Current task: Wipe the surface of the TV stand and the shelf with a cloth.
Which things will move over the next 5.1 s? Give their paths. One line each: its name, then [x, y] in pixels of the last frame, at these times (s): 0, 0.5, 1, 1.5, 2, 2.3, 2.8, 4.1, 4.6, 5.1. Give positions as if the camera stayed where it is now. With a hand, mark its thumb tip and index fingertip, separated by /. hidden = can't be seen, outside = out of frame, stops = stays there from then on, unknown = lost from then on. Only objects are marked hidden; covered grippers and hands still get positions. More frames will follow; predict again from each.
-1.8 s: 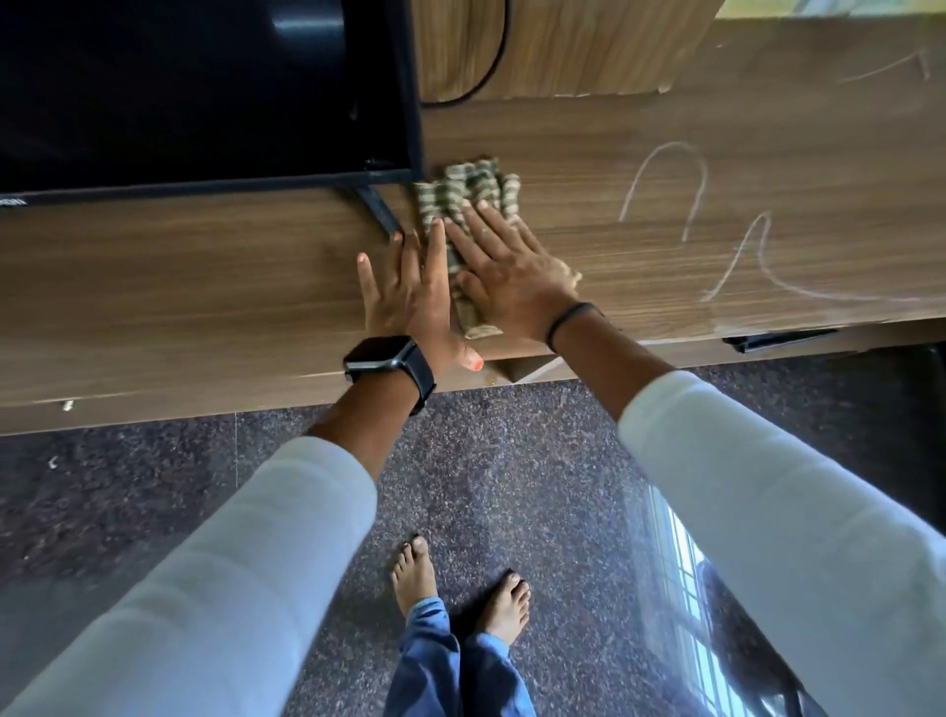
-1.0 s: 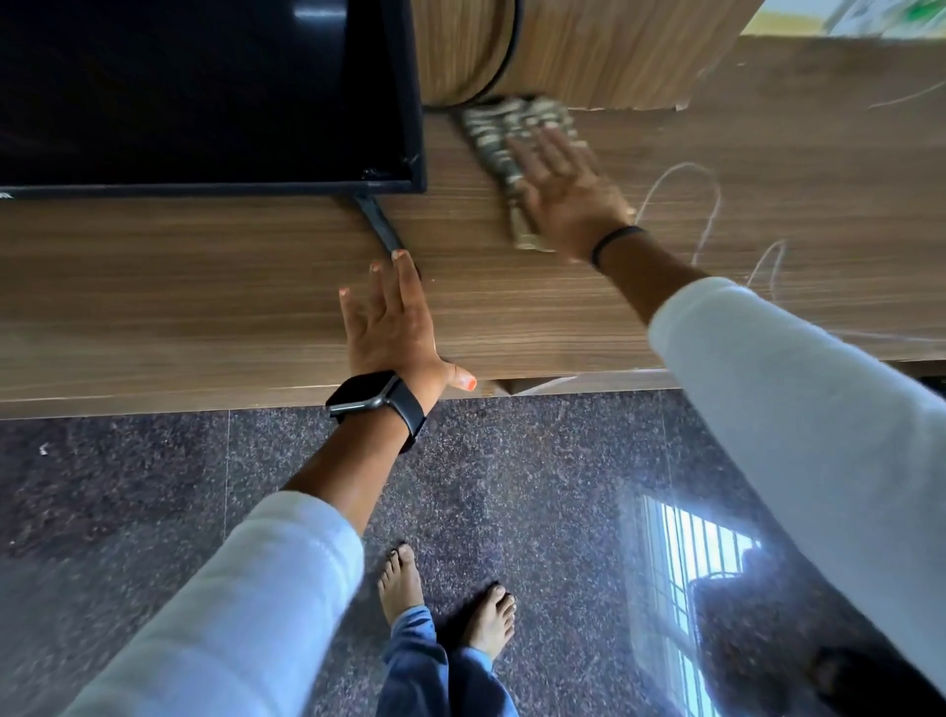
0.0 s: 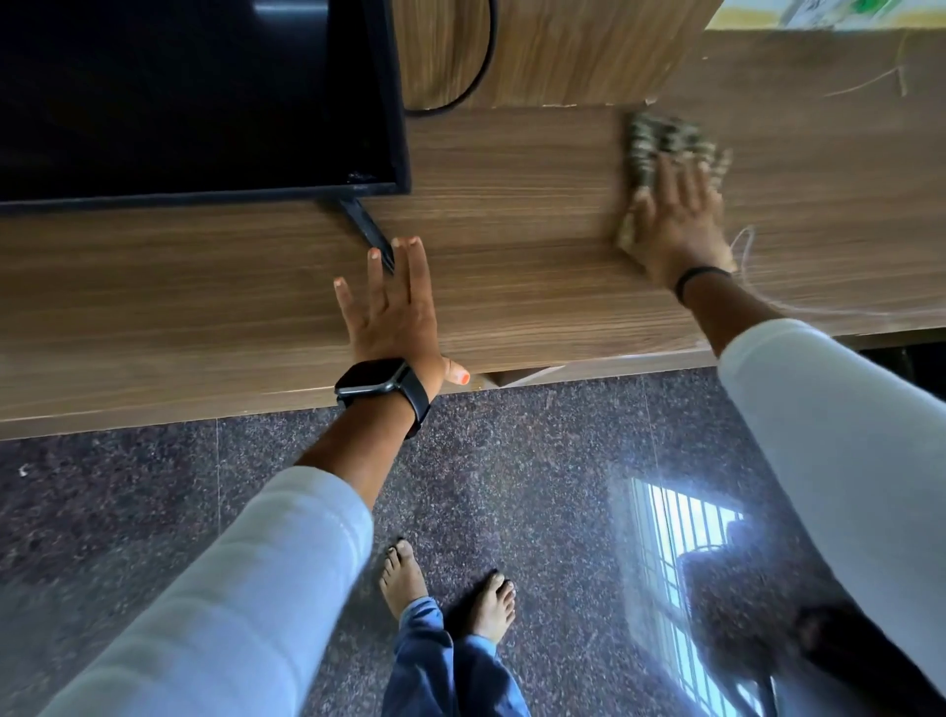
striped cleaning cloth: [673, 177] [516, 259] [750, 255] [722, 286] [703, 291] [816, 279] [780, 284] [685, 114] [691, 58] [729, 61]
left hand: [466, 374]/[410, 235] [452, 356]/[416, 232] [599, 356]/[581, 243] [629, 348]/[601, 242] [630, 355]/[617, 259] [654, 358]/[637, 255] [715, 353]/[715, 233] [711, 322]/[660, 193] [714, 322]/[650, 202] [707, 326]/[675, 196]
right hand: [640, 192]/[660, 159] [475, 303]/[488, 254] [733, 298]/[740, 255] [683, 344]/[700, 282] [721, 347]/[721, 291] [806, 348]/[811, 285] [800, 340]/[789, 290] [670, 154]/[661, 110] [673, 95]/[663, 50] [715, 91]/[711, 47]

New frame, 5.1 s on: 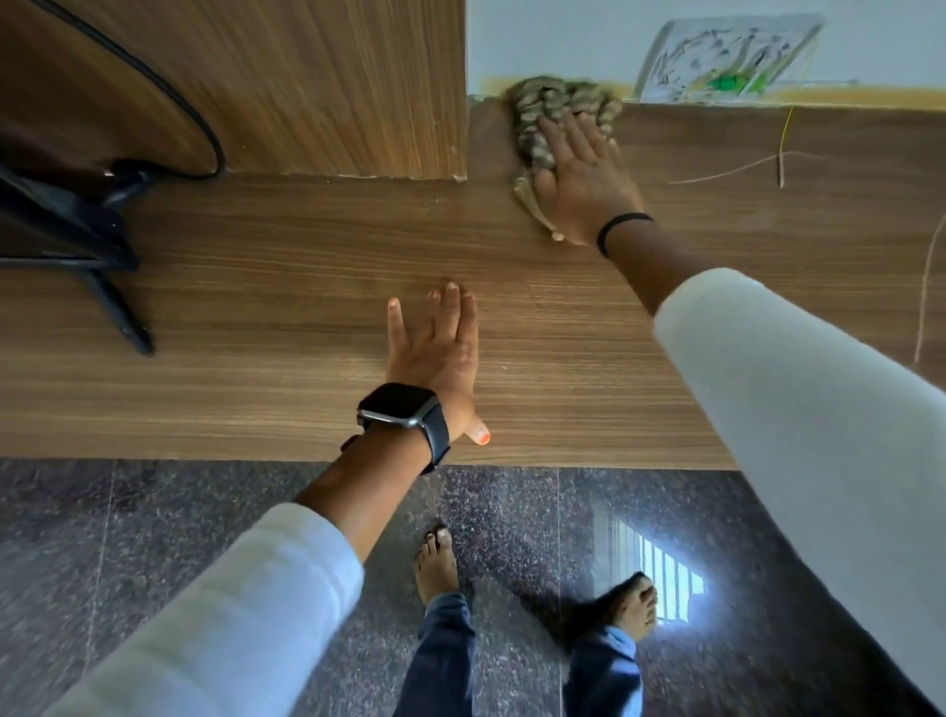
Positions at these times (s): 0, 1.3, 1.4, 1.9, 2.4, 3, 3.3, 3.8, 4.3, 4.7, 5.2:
striped cleaning cloth: [559, 136] [779, 254] [687, 273] [831, 325] [655, 391] [918, 401] [940, 406] [916, 400] outside [940, 324] [944, 292]
left hand: [485, 436]/[463, 287] [485, 438]/[484, 298] [487, 436]/[477, 303] [620, 437]/[590, 328] [614, 469]/[600, 345] [748, 468]/[779, 361] [760, 468]/[782, 355] [847, 471]/[869, 351] [861, 461]/[887, 327] [866, 446]/[852, 315] [811, 374]/[833, 286]
right hand: [538, 169]/[546, 118] [721, 283]/[758, 234] [633, 314]/[661, 255] [801, 370]/[818, 318] [619, 462]/[626, 397] [922, 474]/[927, 410] [899, 477]/[899, 419] outside [937, 456]/[928, 390] [936, 375]/[935, 318] [887, 338]/[894, 282]

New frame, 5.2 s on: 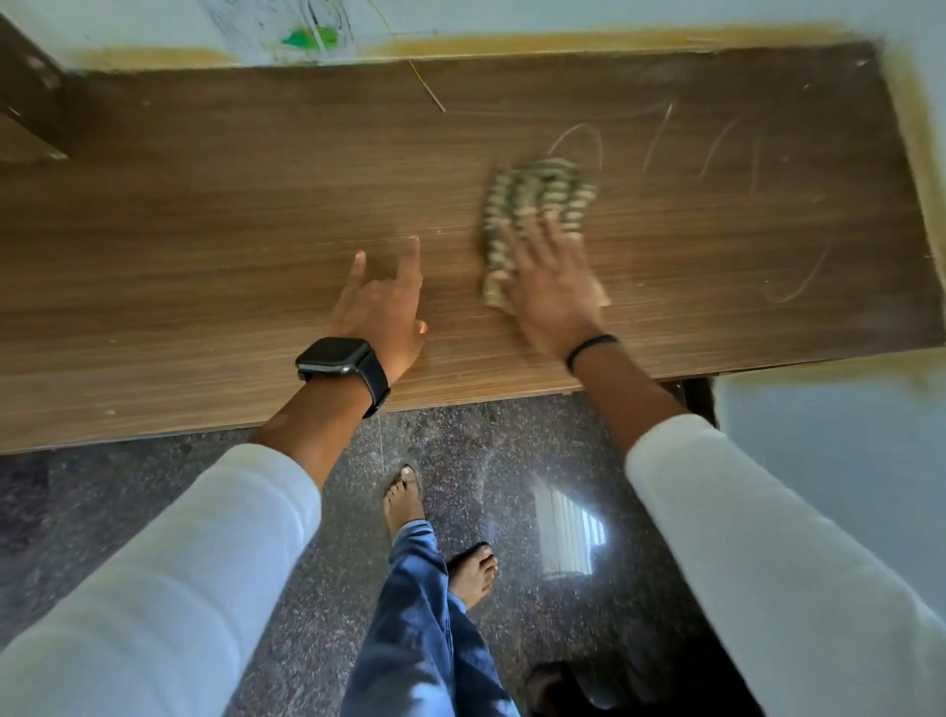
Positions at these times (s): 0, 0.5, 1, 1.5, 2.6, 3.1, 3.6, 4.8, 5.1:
striped cleaning cloth: [540, 222] [681, 164] [400, 153] [643, 86] [764, 70] [652, 80] [858, 68] [684, 176] [900, 179]
left hand: [421, 312]/[410, 226] [407, 259]/[375, 156] [380, 251]/[334, 116] [384, 253]/[375, 118] [597, 184]/[610, 87] [605, 177]/[613, 87] [635, 176]/[619, 97] [594, 223]/[594, 156] [624, 247]/[626, 179]
right hand: [501, 271]/[507, 218] [646, 199]/[665, 174] [379, 205]/[375, 154] [615, 116]/[640, 98] [761, 100]/[769, 68] [630, 132]/[625, 90] [846, 96]/[860, 73] [697, 231]/[692, 180] [868, 219]/[894, 188]

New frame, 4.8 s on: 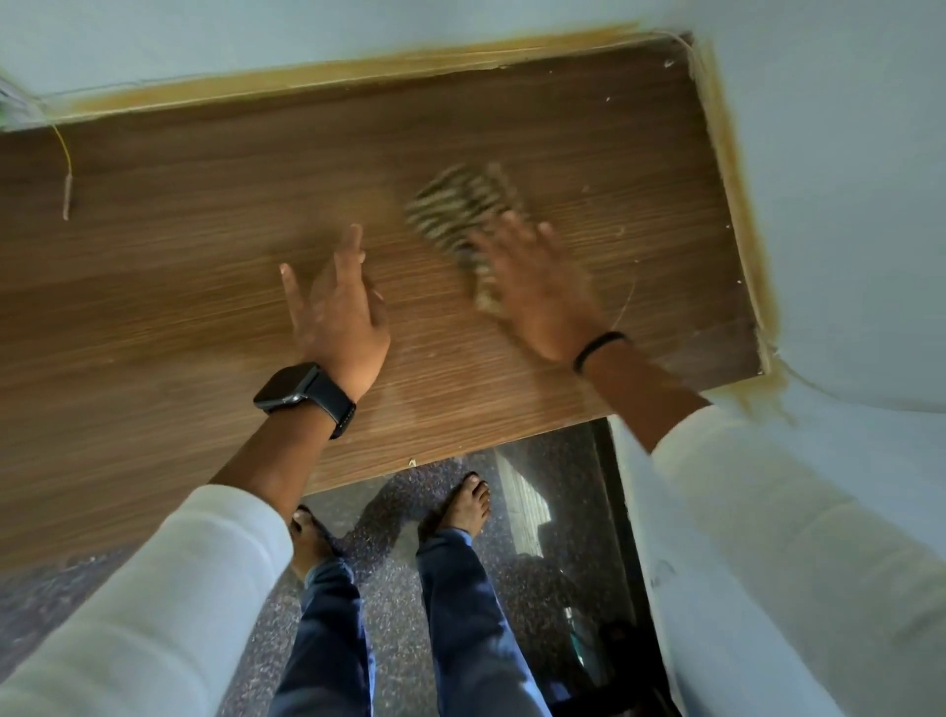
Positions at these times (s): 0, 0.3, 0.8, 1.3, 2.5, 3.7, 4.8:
striped cleaning cloth: [469, 225] [702, 203] [408, 307] [715, 289] [729, 339] [181, 638] hidden
left hand: [365, 294]/[348, 221] [404, 317]/[389, 243] [344, 372]/[321, 296] [398, 388]/[366, 324] [395, 455]/[377, 397] [40, 669]/[25, 547] unknown
right hand: [492, 283]/[480, 226] [674, 249]/[701, 211] [405, 385]/[399, 323] [695, 325]/[728, 286] [697, 387]/[727, 351] [167, 687]/[212, 560] unknown

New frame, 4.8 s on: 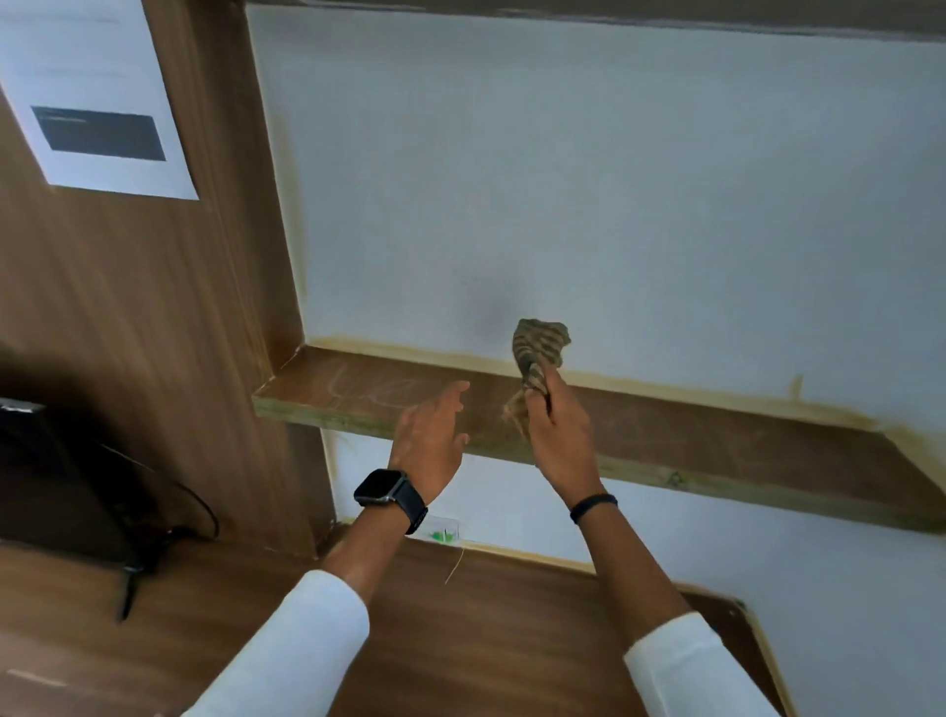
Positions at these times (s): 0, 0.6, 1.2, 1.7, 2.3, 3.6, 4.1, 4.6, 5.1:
striped cleaning cloth: [535, 367] [471, 422] [343, 391] [314, 373] [283, 392] [343, 385] [569, 413] [380, 409] [574, 441]
left hand: [464, 430]/[464, 377] [415, 426]/[408, 375] [281, 417]/[261, 365] [252, 414]/[245, 369] [240, 414]/[240, 377] [299, 398]/[292, 365] [376, 419]/[365, 378] [346, 425]/[361, 368] [420, 428]/[422, 383]
right hand: [537, 388]/[534, 353] [455, 414]/[469, 384] [320, 406]/[349, 374] [300, 362]/[322, 346] [253, 410]/[286, 365] [329, 374]/[346, 354] [554, 397]/[573, 386] [364, 416]/[384, 382] [552, 460]/[579, 424]

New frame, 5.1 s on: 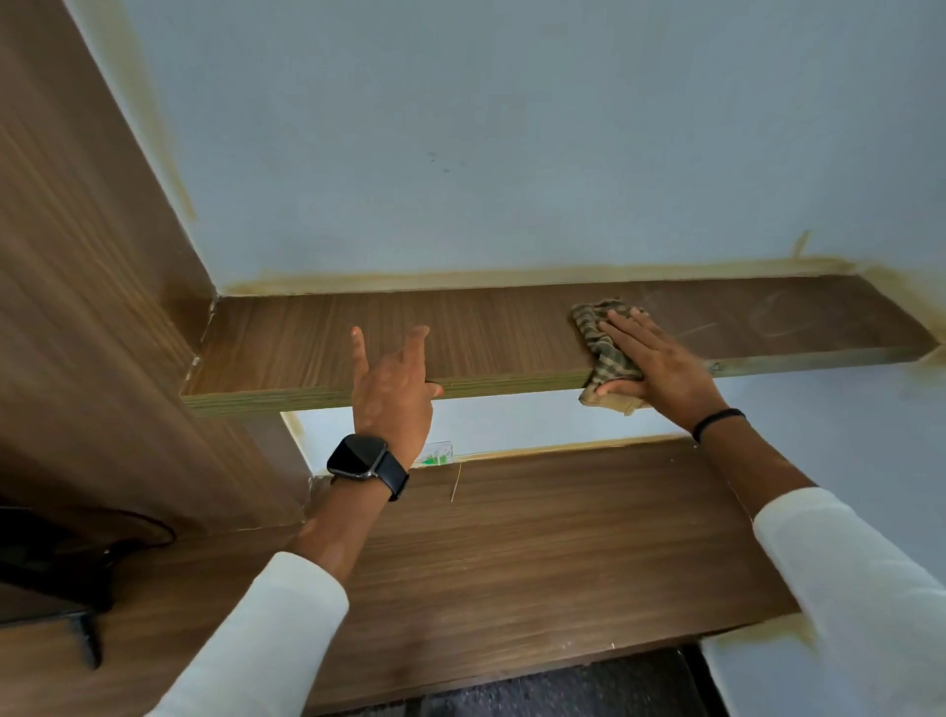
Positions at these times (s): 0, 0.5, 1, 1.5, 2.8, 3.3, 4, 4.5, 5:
striped cleaning cloth: [610, 352] [471, 359] [742, 344] [609, 354] [799, 311] [556, 314] [855, 297] [717, 320] [877, 320]
left hand: [433, 380]/[420, 323] [430, 396]/[422, 324] [590, 369]/[584, 314] [584, 373]/[572, 290] [584, 370]/[583, 323] [592, 373]/[575, 319] [747, 353]/[740, 303] [721, 364]/[727, 304] [727, 374]/[735, 317]
right hand: [598, 381]/[605, 329] [459, 394]/[457, 343] [737, 377]/[731, 322] [597, 390]/[581, 320] [791, 298]/[786, 286] [553, 318]/[539, 291] [855, 287]/[856, 271] [713, 317]/[695, 296] [887, 318]/[883, 307]

